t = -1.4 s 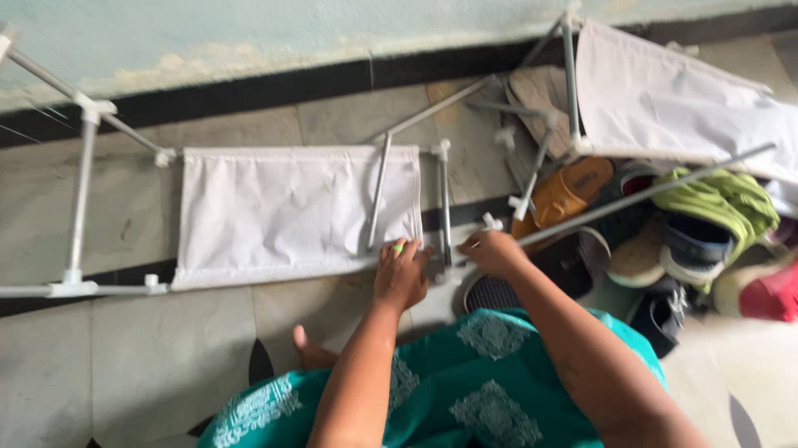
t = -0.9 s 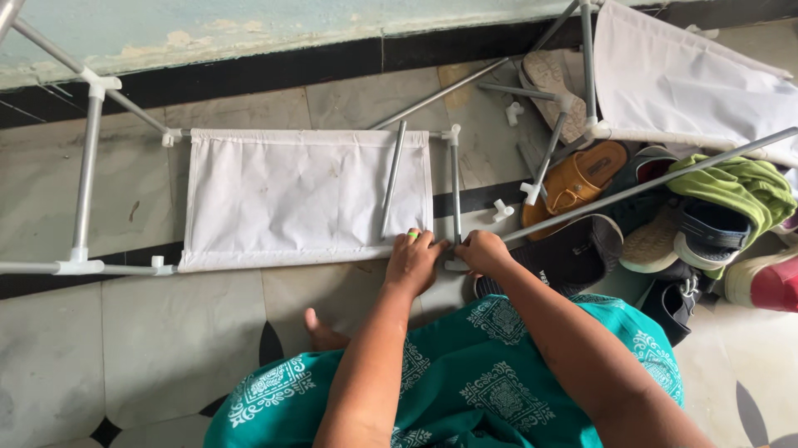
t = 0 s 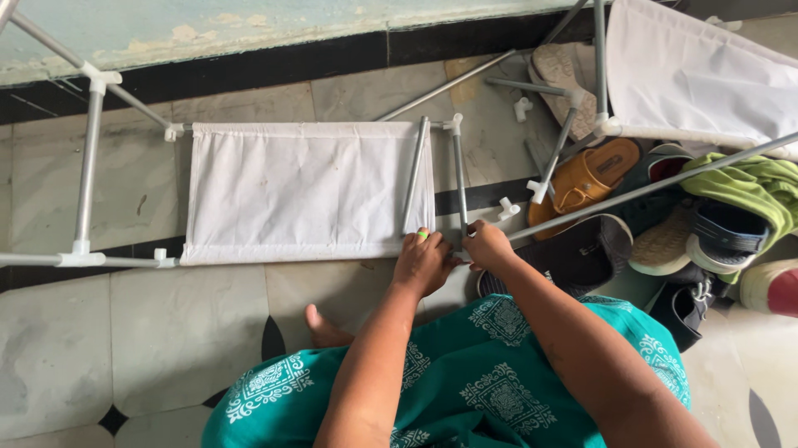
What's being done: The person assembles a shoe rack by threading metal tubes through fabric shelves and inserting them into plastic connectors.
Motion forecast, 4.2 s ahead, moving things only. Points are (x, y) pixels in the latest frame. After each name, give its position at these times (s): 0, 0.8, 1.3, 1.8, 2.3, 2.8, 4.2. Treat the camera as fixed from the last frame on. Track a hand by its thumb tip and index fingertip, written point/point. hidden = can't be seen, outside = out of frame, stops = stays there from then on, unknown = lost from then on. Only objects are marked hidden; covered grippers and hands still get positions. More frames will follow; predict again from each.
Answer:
left hand: (459, 261)/(447, 251) (457, 259)/(451, 254) (454, 260)/(455, 247) (456, 260)/(453, 238) (455, 259)/(455, 240) (440, 264)/(444, 238) (421, 180)/(417, 167)
right hand: (464, 242)/(470, 234) (464, 239)/(470, 232) (463, 238)/(469, 231) (461, 239)/(467, 232) (456, 239)/(464, 233) (461, 224)/(465, 223) (440, 161)/(459, 144)

